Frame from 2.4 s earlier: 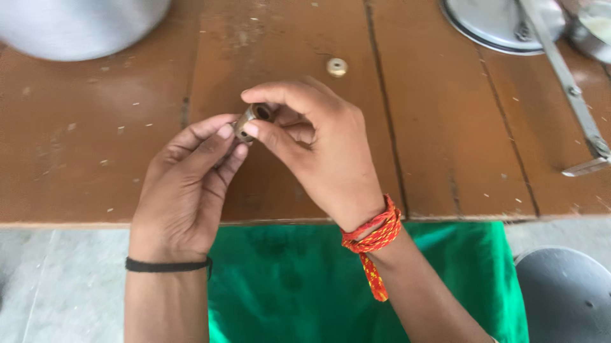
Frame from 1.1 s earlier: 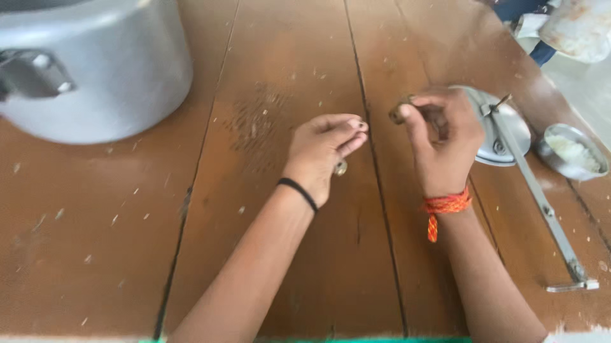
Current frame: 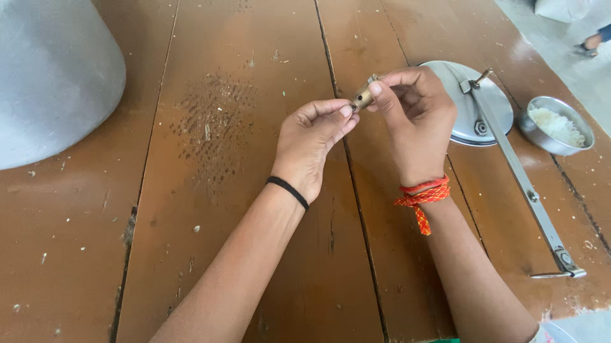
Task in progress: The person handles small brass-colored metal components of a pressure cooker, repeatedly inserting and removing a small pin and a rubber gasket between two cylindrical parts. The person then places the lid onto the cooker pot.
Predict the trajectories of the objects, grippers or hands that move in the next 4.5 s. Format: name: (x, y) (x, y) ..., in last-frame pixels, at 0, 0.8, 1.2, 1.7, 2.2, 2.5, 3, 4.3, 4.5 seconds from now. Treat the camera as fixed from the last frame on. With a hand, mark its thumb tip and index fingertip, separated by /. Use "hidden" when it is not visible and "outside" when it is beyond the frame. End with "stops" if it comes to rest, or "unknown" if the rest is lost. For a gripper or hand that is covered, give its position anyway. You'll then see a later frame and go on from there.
tiny metal ring nut: (353, 107) (353, 106) (353, 106) (351, 105) (348, 106) (351, 105) (352, 104) (350, 100) (341, 101)
left hand: (346, 109)/(346, 105) (345, 107)/(344, 105) (345, 108)/(345, 107) (348, 113)/(345, 103) (345, 111)/(342, 103) (347, 109)/(345, 105) (346, 105)/(347, 103) (348, 108)/(346, 99) (342, 108)/(337, 97)
right hand: (375, 85)/(383, 84) (374, 85)/(382, 83) (373, 86)/(381, 84) (369, 85)/(378, 85) (368, 86)/(375, 84) (371, 84)/(379, 83) (374, 83)/(381, 82) (388, 75)/(386, 78) (372, 88)/(388, 86)

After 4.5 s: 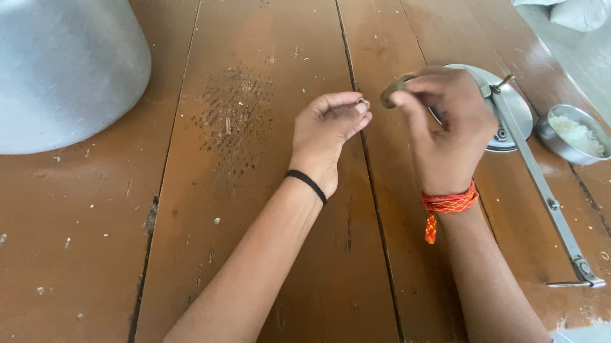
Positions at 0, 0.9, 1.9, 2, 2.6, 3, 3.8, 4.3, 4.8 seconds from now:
brass cylindrical valve body: (395, 91) (391, 101) (380, 108) (381, 108) (379, 107) (375, 111) (378, 107) (373, 110) (384, 103)
round brass valve cap: hidden (328, 165) (334, 152) (350, 126) (368, 120) (367, 122) (363, 117) (365, 120) (372, 111)
left hand: (364, 109)/(359, 98) (316, 112)/(330, 117) (343, 157)/(332, 146) (354, 137)/(348, 124) (366, 129)/(368, 110) (362, 129)/(370, 112) (364, 124)/(364, 107) (361, 126)/(368, 104) (359, 124)/(365, 100)
right hand: (400, 90)/(415, 89) (408, 87)/(406, 93) (394, 97)/(393, 102) (397, 96)/(396, 100) (396, 98)/(397, 100) (389, 105)/(392, 99) (395, 98)/(396, 98) (385, 107)/(387, 104) (402, 94)/(401, 101)

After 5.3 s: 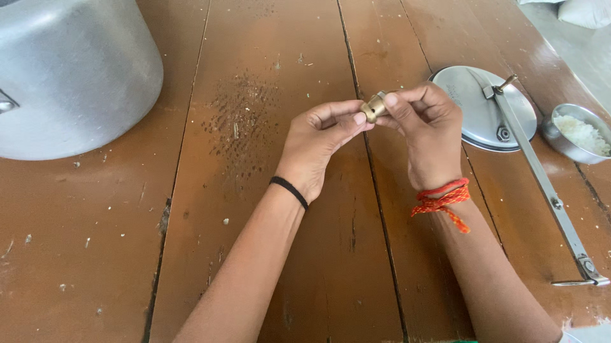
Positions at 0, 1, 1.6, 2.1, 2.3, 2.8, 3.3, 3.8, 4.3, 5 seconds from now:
brass cylindrical valve body: (376, 105) (379, 93) (380, 92) (379, 90) (379, 89) (381, 89) (379, 98) (380, 105) (385, 102) (388, 103)
round brass valve cap: (368, 112) (371, 103) (368, 102) (367, 99) (366, 98) (368, 96) (366, 102) (364, 114) (370, 109) (374, 107)
left hand: (362, 119)/(362, 106) (350, 120)/(365, 97) (359, 110)/(362, 96) (359, 106)/(361, 94) (359, 106)/(358, 92) (359, 104)/(362, 93) (368, 113)/(361, 99) (373, 123)/(373, 85) (363, 127)/(370, 64) (319, 122)/(318, 121)
right hand: (392, 97)/(392, 101) (374, 116)/(389, 84) (374, 114)/(390, 89) (372, 110)/(390, 87) (373, 110)/(391, 87) (374, 108)/(395, 87) (387, 99)/(392, 100) (378, 107)/(393, 103) (383, 106)/(397, 101) (390, 104)/(396, 103)

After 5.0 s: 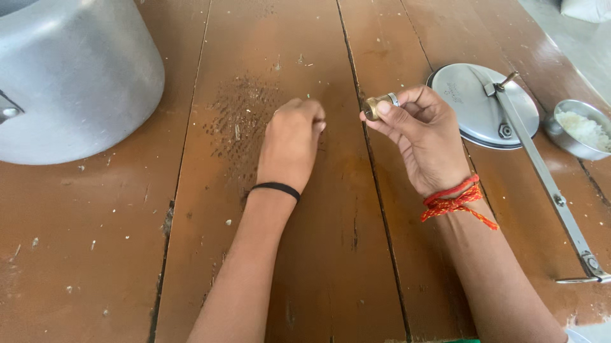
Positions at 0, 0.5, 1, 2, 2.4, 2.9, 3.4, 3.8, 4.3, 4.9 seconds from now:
left hand: (316, 124)/(315, 123) (358, 119)/(358, 107) (361, 116)/(360, 108) (357, 115)/(359, 104) stops

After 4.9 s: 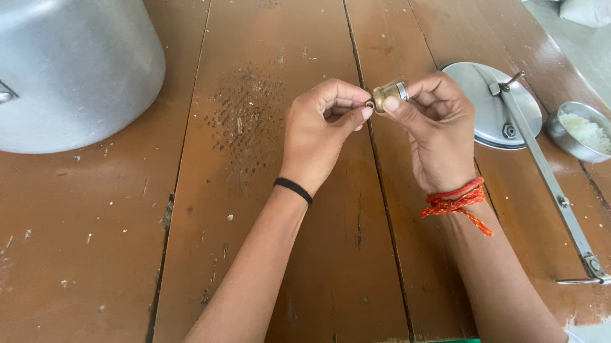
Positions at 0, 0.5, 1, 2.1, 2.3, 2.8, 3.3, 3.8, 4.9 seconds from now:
brass cylindrical valve body: (393, 93) (390, 94) (379, 102) (376, 104) (373, 107) (376, 108) (375, 110) (371, 115) (367, 115)
round brass valve cap: (378, 99) (375, 100) (365, 109) (362, 105) (360, 105) (364, 111) (362, 111) (362, 115) (354, 116)
tiny metal ring nut: (369, 105) (367, 105) hidden hidden hidden hidden hidden hidden (335, 144)
left hand: (367, 108)/(368, 101) (365, 110)/(366, 107) (355, 116)/(357, 107) (358, 109)/(358, 98) (356, 109)/(356, 98) (353, 111)/(358, 105) (353, 112)/(358, 106) (353, 114)/(359, 108) (345, 117)/(355, 108)
right hand: (393, 100)/(404, 94) (386, 106)/(402, 98) (374, 115)/(391, 103) (383, 110)/(396, 99) (377, 121)/(381, 89) (374, 112)/(379, 87) (371, 116)/(374, 93) (378, 113)/(370, 101) (371, 127)/(365, 96)

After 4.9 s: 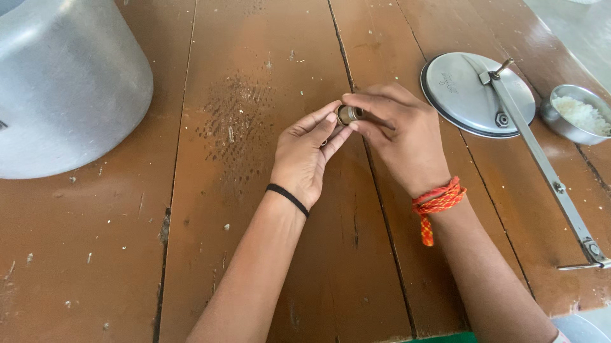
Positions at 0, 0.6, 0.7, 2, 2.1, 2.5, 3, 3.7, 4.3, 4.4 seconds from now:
brass cylindrical valve body: (350, 113) (352, 112) (355, 114) (373, 121) (374, 120) (373, 120) (373, 115) (366, 114) stops
round brass valve cap: (340, 114) (343, 120) (346, 122) (363, 119) (365, 118) (365, 120) (361, 122) (357, 115) stops
left hand: (330, 116)/(340, 106) (330, 118)/(343, 111) (334, 118)/(346, 111) (360, 131)/(360, 110) (362, 131)/(363, 106) (362, 132)/(362, 107) (355, 130)/(360, 105) (349, 118)/(355, 102) (342, 116)/(352, 106) (345, 118)/(353, 108)
right hand: (355, 125)/(346, 94) (357, 126)/(356, 84) (355, 124)/(351, 95) (378, 101)/(366, 128) (378, 101)/(367, 127) (377, 99)/(365, 135) (386, 113)/(367, 101) (375, 114)/(378, 109) (379, 123)/(371, 95) (376, 111)/(373, 93)

